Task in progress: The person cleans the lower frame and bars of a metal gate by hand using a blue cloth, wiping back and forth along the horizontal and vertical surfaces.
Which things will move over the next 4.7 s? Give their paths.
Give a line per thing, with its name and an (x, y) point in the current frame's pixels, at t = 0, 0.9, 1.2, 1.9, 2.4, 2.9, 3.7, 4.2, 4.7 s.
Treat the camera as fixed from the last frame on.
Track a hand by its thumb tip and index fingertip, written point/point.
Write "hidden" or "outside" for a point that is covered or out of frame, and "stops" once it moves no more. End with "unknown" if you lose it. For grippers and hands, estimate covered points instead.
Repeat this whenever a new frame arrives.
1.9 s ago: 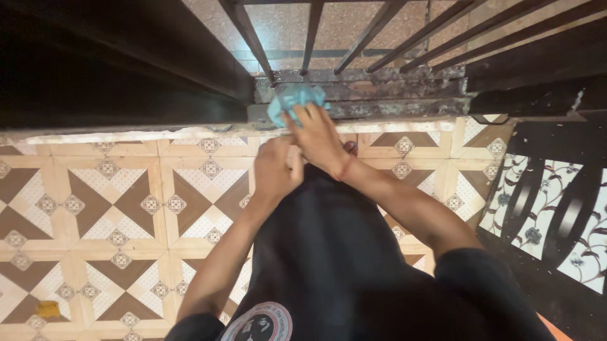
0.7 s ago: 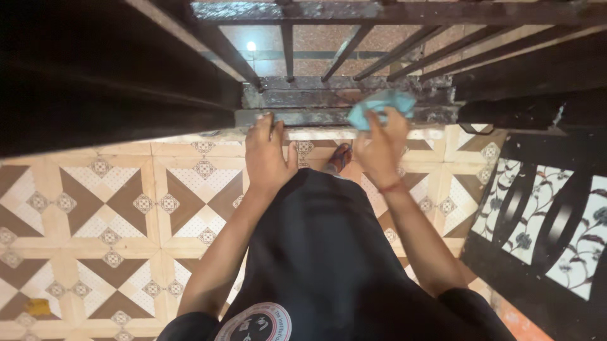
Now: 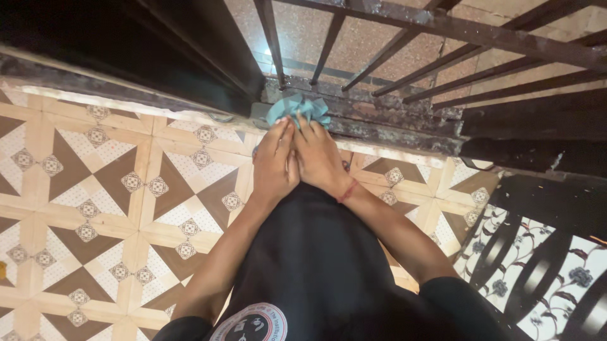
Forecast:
blue cloth: (299, 109) (286, 115) (273, 109) (277, 112) (277, 110) (332, 118) (318, 121) (336, 113) (332, 108)
left hand: (291, 151)/(290, 123) (290, 135)/(292, 120) (276, 133)/(272, 112) (284, 133)/(273, 111) (288, 132)/(283, 112) (340, 144)/(343, 128) (309, 142)/(316, 125) (323, 134)/(329, 118) (310, 133)/(312, 111)
right hand: (297, 152)/(293, 119) (359, 130)/(364, 113) (355, 132)/(360, 111) (351, 132)/(356, 110) (353, 131)/(357, 109) (356, 140)/(351, 112) (336, 152)/(338, 130) (319, 151)/(321, 122) (316, 135)/(316, 108)

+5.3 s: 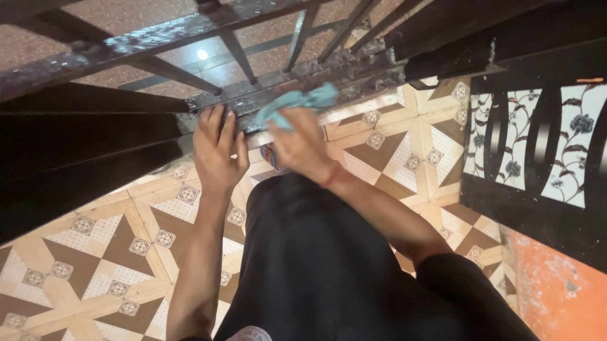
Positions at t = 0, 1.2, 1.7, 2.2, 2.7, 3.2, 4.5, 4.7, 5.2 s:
blue cloth: (296, 103) (380, 78) (313, 107) (331, 124) (379, 70) (376, 74) (328, 95) (346, 86) (336, 93)
left hand: (238, 134)/(230, 117) (252, 134)/(226, 102) stops
right hand: (277, 133)/(270, 118) (346, 111)/(352, 90) (303, 142)/(293, 122) (338, 119)/(336, 107) (357, 101)/(380, 61) (376, 94)/(378, 59) (344, 107)/(336, 71) (346, 95)/(338, 82) (338, 108)/(329, 86)

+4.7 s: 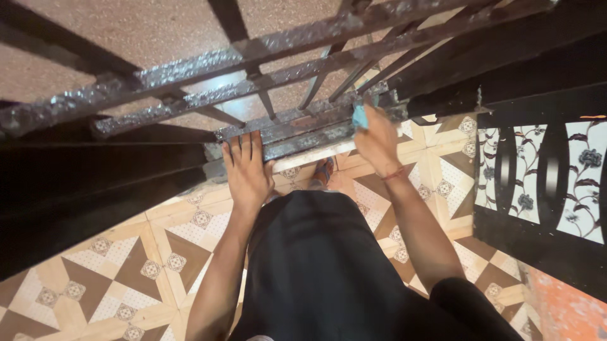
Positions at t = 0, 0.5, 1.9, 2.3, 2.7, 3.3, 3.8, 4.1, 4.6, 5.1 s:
blue cloth: (360, 117) (351, 122) (225, 145) (231, 138) (233, 141) (283, 149) (268, 154) (260, 149) (270, 144) (290, 141)
left hand: (274, 162)/(254, 131) (274, 161)/(254, 130) (243, 195)/(236, 179) (246, 195)/(237, 178) (253, 197)/(249, 184) (257, 196)/(255, 187) (267, 198)/(264, 190) (267, 200)/(267, 192) (270, 205)/(269, 191) (268, 200)/(265, 188)
right hand: (360, 124)/(353, 112) (353, 136)/(345, 116) (243, 168)/(220, 135) (244, 167)/(226, 130) (247, 166)/(227, 129) (288, 176)/(274, 154) (261, 177)/(249, 169) (273, 168)/(257, 151) (278, 165)/(272, 145) (309, 143)/(303, 125)

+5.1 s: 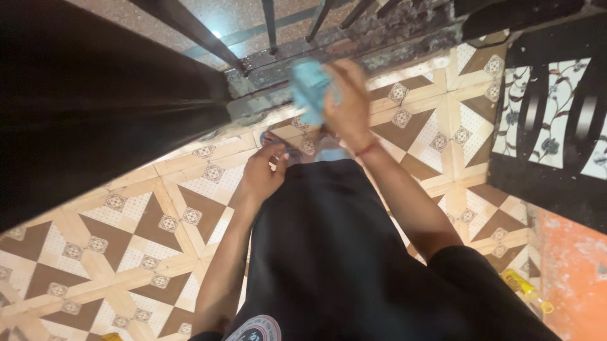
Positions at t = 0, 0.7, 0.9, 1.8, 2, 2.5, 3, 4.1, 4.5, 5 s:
blue cloth: (310, 90) (317, 122) (317, 124) (308, 139) (308, 126) (323, 139) (286, 164) (292, 127) (298, 133) (308, 132)
left hand: (286, 157)/(283, 145) (300, 125)/(295, 120) (302, 129)/(303, 132) (290, 135)/(294, 117) (289, 143)/(294, 130) (279, 142)/(280, 136) (265, 137)/(267, 135) (279, 138)/(280, 133) (284, 132)/(282, 130) (293, 140)/(296, 132)
right hand: (330, 91)/(324, 71) (354, 87)/(330, 97) (348, 101)/(340, 97) (329, 130)/(333, 121) (335, 133)/(326, 127) (335, 129)/(330, 123) (329, 153)/(334, 150) (302, 152)/(294, 132) (320, 147)/(322, 142) (320, 132)/(314, 121)

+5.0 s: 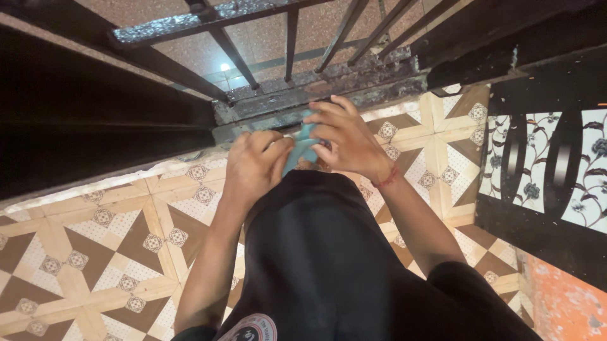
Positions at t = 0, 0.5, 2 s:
blue cloth: (303, 145) (300, 148) (327, 162)
left hand: (288, 151)/(292, 143) (290, 161)/(282, 143) (306, 173)/(307, 168)
right hand: (315, 147)/(310, 136) (324, 145)/(321, 141) (334, 131)/(326, 127)

